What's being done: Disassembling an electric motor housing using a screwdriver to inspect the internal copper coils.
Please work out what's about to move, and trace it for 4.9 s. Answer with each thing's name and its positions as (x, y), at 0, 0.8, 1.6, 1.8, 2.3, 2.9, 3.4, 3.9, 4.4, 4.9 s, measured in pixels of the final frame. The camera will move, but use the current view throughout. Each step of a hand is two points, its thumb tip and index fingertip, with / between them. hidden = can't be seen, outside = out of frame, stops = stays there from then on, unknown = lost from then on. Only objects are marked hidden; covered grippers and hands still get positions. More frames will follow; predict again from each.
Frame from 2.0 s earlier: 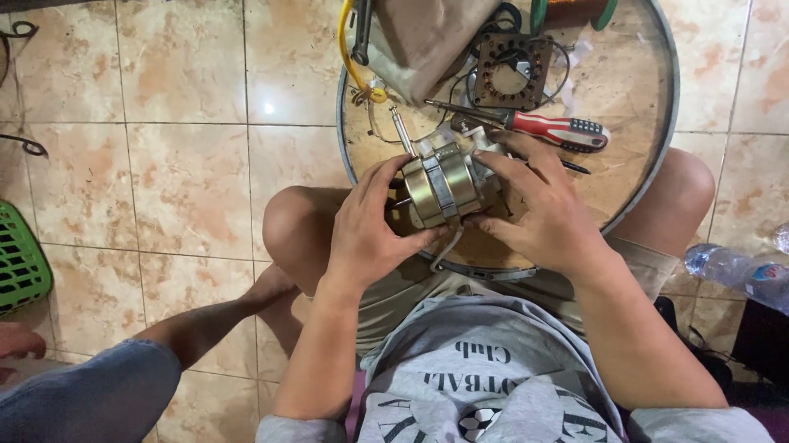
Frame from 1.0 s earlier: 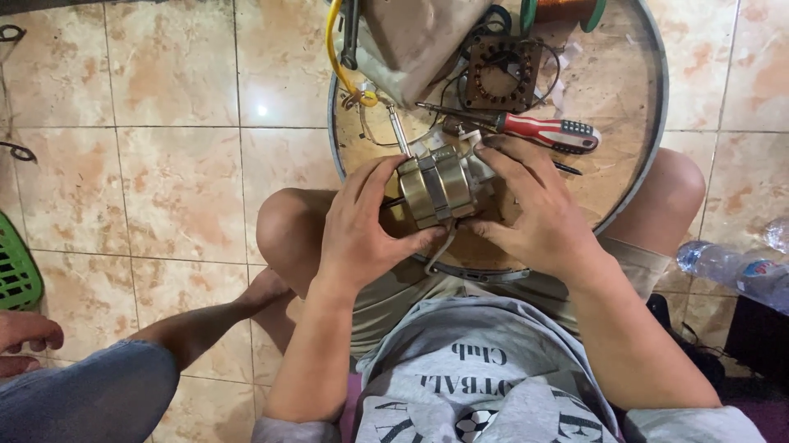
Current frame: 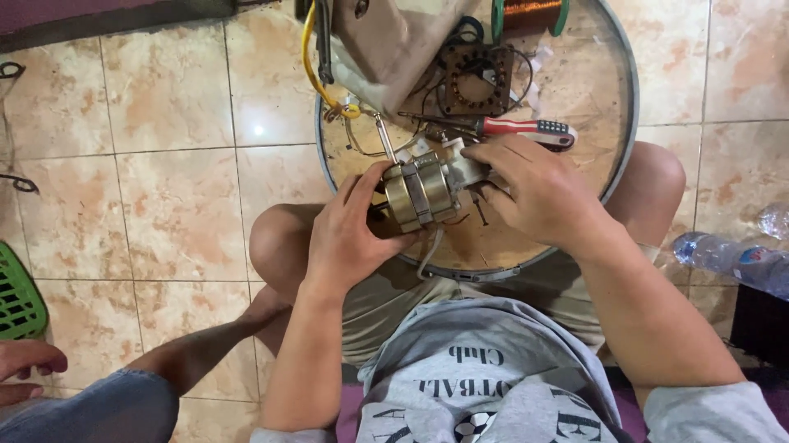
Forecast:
brass-colored electric fan motor: (423, 191) (420, 188) (428, 181) (426, 185) (425, 185) (455, 190) (474, 178) (483, 173) (464, 169) (444, 171)
left hand: (421, 234)/(389, 158) (433, 236)/(375, 156) (388, 223)/(374, 199) (387, 222)/(377, 208) (385, 242)/(374, 230) (413, 252)/(398, 231) (332, 166)/(328, 156) (348, 175)/(351, 175) (395, 192)/(402, 188) (376, 185)/(382, 181)
right hand: (483, 189)/(474, 151) (514, 151)/(515, 117) (431, 229)/(445, 147) (426, 235)/(437, 149) (424, 255)/(413, 168) (431, 241)/(460, 144) (451, 224)/(484, 134) (455, 216)/(491, 132) (455, 200)/(486, 139) (441, 197)/(478, 138)

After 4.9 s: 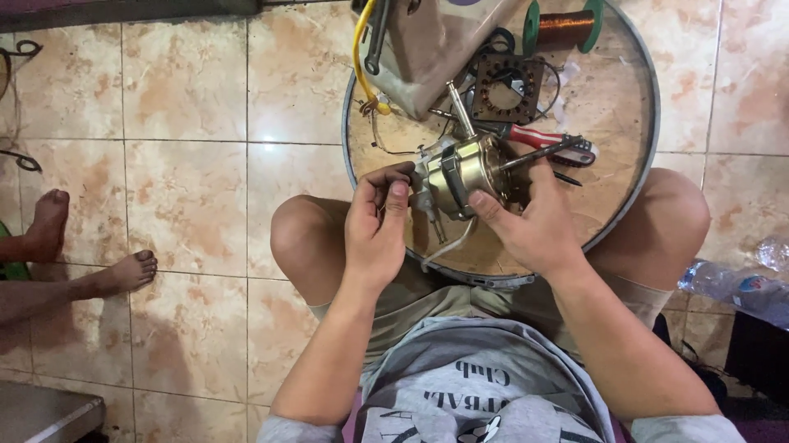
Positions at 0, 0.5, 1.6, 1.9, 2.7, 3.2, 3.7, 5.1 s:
brass-colored electric fan motor: (466, 176) (468, 177) (481, 166) (470, 166) (464, 178) (478, 179) (470, 175) (468, 179)
left hand: (401, 184)/(406, 181) (403, 186)/(407, 179) (475, 207)/(455, 181) (453, 213)/(436, 174) (386, 206)/(373, 184) (389, 118)/(329, 89) (400, 53)/outside (378, 86)/(345, 41)
right hand: (463, 200)/(501, 147) (487, 198)/(509, 178) (493, 212)/(481, 188) (490, 216)/(471, 192) (533, 109)/(536, 84) (525, 188)/(523, 161) (541, 186)/(544, 167) (562, 167)/(575, 137)

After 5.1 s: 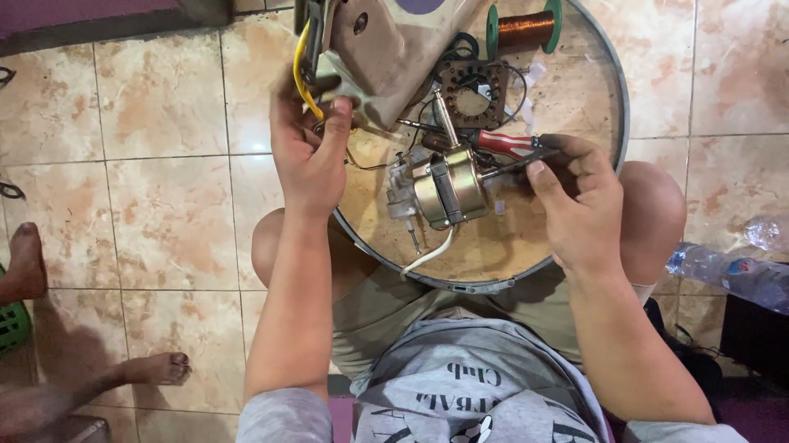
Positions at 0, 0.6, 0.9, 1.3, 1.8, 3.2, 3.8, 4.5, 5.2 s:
brass-colored electric fan motor: (446, 188) (445, 189) (446, 189) (446, 185) (450, 179) (459, 185) stops
beige fan base with yellow cable: (382, 47) (382, 50) (385, 51) (390, 43) (399, 36) (386, 53) stops
left hand: (344, 106)/(307, 64) (370, 74)/(318, 35) (374, 72)/(322, 34) (381, 80)/(335, 41) (388, 89)/(340, 44) (420, 203)/(398, 174) (421, 202)/(400, 174) (418, 206)/(399, 178) (414, 203)/(404, 172)
right hand: (537, 172)/(548, 140) (538, 174)/(549, 157) (536, 176)/(548, 154) (536, 177)/(554, 158) (535, 186)/(546, 166) (523, 203)/(512, 179) (525, 199)/(519, 181) (528, 204)/(522, 181) (519, 200)/(515, 177)

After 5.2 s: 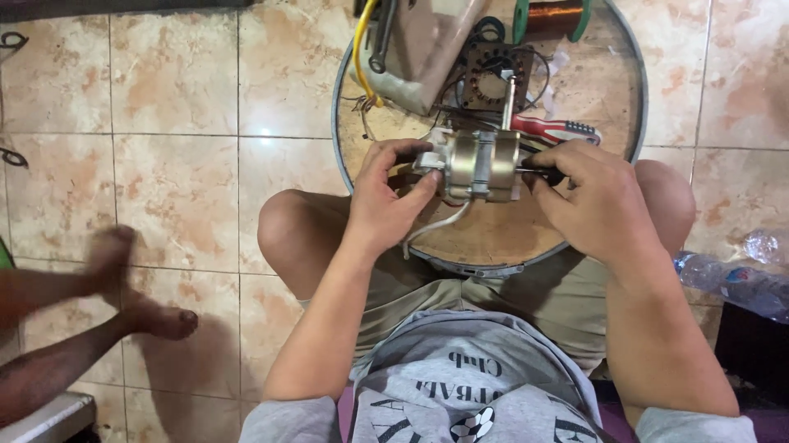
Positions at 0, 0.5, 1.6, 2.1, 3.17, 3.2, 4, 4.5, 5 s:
brass-colored electric fan motor: (480, 166) (477, 162) (474, 164) (466, 162) (463, 176) (463, 176) (465, 175) (470, 183) (500, 173)
left hand: (434, 180)/(427, 149) (478, 213)/(470, 124) (486, 207)/(464, 118) (476, 205)/(435, 128) (498, 220)/(456, 123) (497, 219)/(454, 125) (489, 214)/(452, 127) (460, 259)/(415, 142) (440, 194)/(441, 156)
right hand: (538, 184)/(537, 161) (531, 182)/(533, 155) (509, 173)/(526, 156) (465, 219)/(506, 122) (472, 223)/(485, 128) (473, 223)/(485, 127) (484, 222)/(501, 142) (460, 234)/(481, 143) (518, 195)/(557, 138)

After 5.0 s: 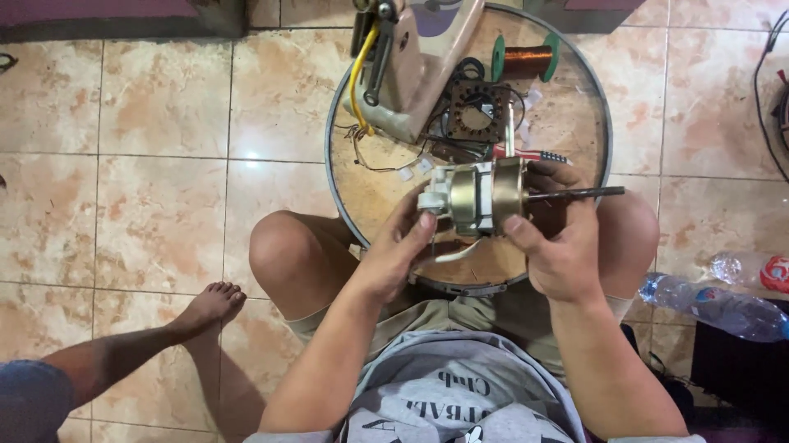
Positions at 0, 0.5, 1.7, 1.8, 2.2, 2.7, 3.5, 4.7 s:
brass-colored electric fan motor: (485, 197) (454, 213) (465, 175) (474, 172) (454, 178) (443, 176) (443, 173) (427, 169)
left hand: (430, 216)/(430, 181) (423, 217)/(414, 176) (494, 220)/(448, 112) (505, 235)/(452, 109) (496, 227)/(447, 122) (480, 224)/(430, 130) (488, 212)/(437, 127) (475, 200)/(429, 133)
right hand: (502, 218)/(535, 166) (463, 253)/(507, 175) (451, 225)/(498, 145) (454, 229)/(508, 142) (423, 240)/(476, 146) (428, 239)/(465, 141) (430, 233)/(469, 138) (427, 230)/(455, 128)

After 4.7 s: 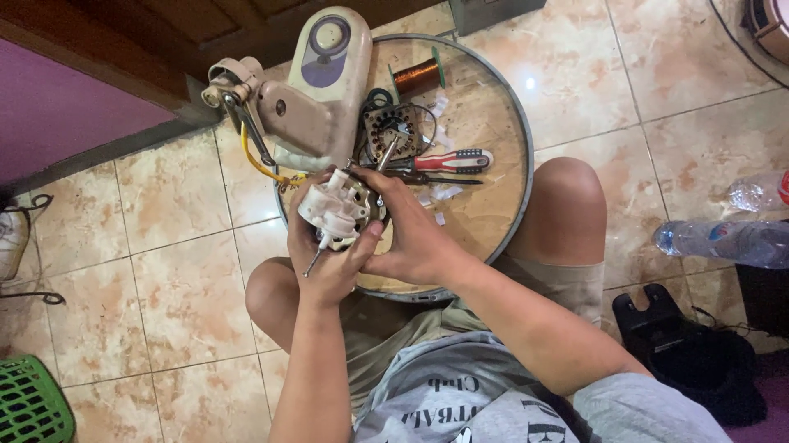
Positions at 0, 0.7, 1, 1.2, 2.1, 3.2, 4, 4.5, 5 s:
brass-colored electric fan motor: (338, 208) (339, 213) (340, 212) (334, 219) (337, 227) (342, 218) (319, 217) (321, 218) (331, 221)
red, white and black screwdriver: (434, 162) (434, 162) (416, 168) (421, 170) (472, 181) (419, 211) (422, 220) (425, 204) (412, 197)
left hand: (385, 225)/(327, 179) (374, 226)/(303, 186) (389, 236)/(316, 192) (382, 237)/(300, 189) (363, 253)/(303, 196) (370, 251)/(285, 206) (337, 245)/(282, 196) (339, 248)/(293, 189) (358, 250)/(302, 192)
right hand: (360, 258)/(355, 167) (359, 263)/(357, 164) (434, 185)/(436, 167) (449, 179)/(440, 165) (473, 214)/(481, 160) (429, 236)/(427, 197) (437, 246)/(433, 207) (438, 234)/(432, 190) (421, 224)/(420, 189)

